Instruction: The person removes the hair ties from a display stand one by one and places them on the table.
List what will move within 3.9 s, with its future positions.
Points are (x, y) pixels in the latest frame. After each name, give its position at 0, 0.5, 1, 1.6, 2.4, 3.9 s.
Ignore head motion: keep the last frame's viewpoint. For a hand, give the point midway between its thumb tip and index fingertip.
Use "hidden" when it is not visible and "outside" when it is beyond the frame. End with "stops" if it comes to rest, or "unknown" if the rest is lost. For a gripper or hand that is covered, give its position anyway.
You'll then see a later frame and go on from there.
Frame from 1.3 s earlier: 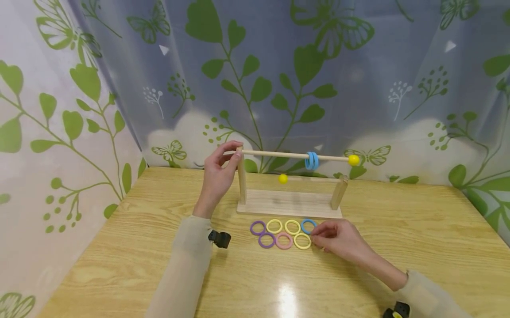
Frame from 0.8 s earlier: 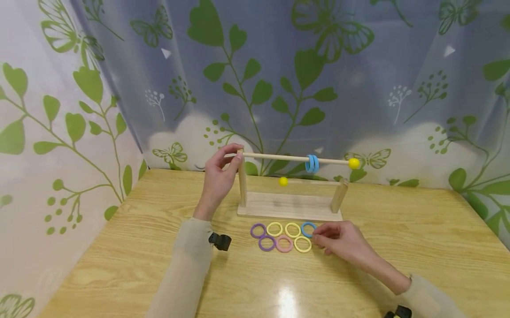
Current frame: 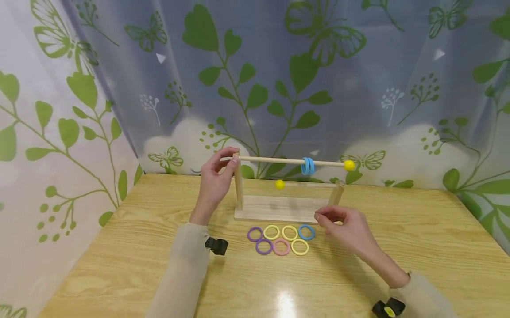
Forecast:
blue hair tie: (312, 166) (312, 166) (312, 166) (312, 166) (310, 164) (323, 165)
right hand: (313, 213) (315, 198) (315, 185) (313, 176) (307, 170) (320, 169)

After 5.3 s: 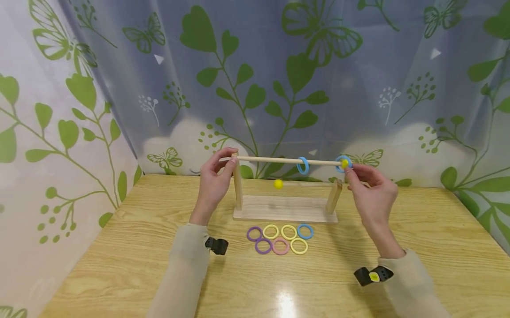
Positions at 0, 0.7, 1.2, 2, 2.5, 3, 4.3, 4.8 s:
blue hair tie: (343, 163) (349, 165) (351, 165) (355, 182) (343, 192) (328, 202) (300, 218) (287, 229)
right hand: (344, 167) (349, 168) (351, 169) (356, 183) (345, 194) (330, 202) (303, 215) (292, 224)

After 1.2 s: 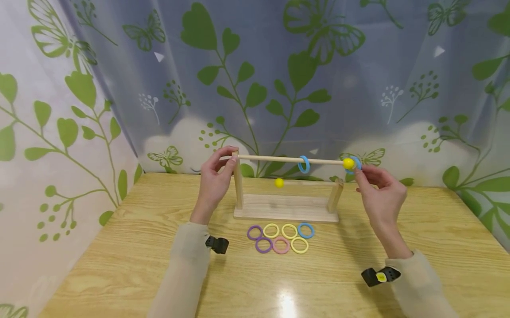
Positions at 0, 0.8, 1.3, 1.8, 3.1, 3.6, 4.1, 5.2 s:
blue hair tie: (353, 164) (357, 182) (345, 191) (329, 201) (301, 217) (287, 228) (277, 240) (272, 259)
right hand: (353, 168) (358, 183) (346, 194) (331, 201) (304, 215) (293, 223) (283, 234) (277, 251)

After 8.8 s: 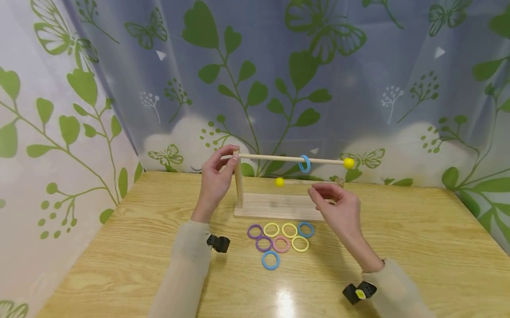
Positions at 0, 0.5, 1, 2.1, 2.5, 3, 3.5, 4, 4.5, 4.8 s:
blue hair tie: (305, 163) (305, 163) (305, 163) (305, 163) (307, 163) (312, 164) (320, 162) (328, 162) (336, 161) (340, 162)
right hand: (308, 187) (306, 179) (305, 173) (305, 169) (307, 168) (312, 168) (320, 167) (327, 166) (334, 167) (337, 167)

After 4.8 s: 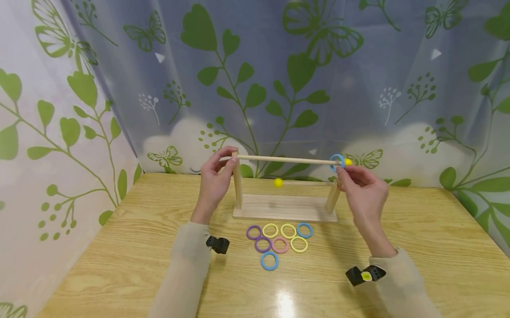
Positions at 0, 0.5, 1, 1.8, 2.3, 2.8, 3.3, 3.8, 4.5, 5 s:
blue hair tie: (338, 163) (344, 162) (349, 163) (356, 174) (354, 187) (349, 194) (340, 203) (331, 210) (319, 218) (310, 228)
right hand: (335, 168) (341, 168) (346, 168) (353, 178) (352, 190) (348, 197) (341, 205) (332, 209) (321, 215) (313, 224)

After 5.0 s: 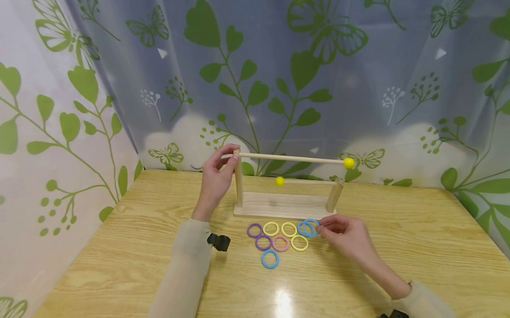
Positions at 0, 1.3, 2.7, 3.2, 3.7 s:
blue hair tie: (311, 227) (298, 249) (292, 257) stops
right hand: (314, 223) (301, 242) (296, 249) (297, 249) (303, 242)

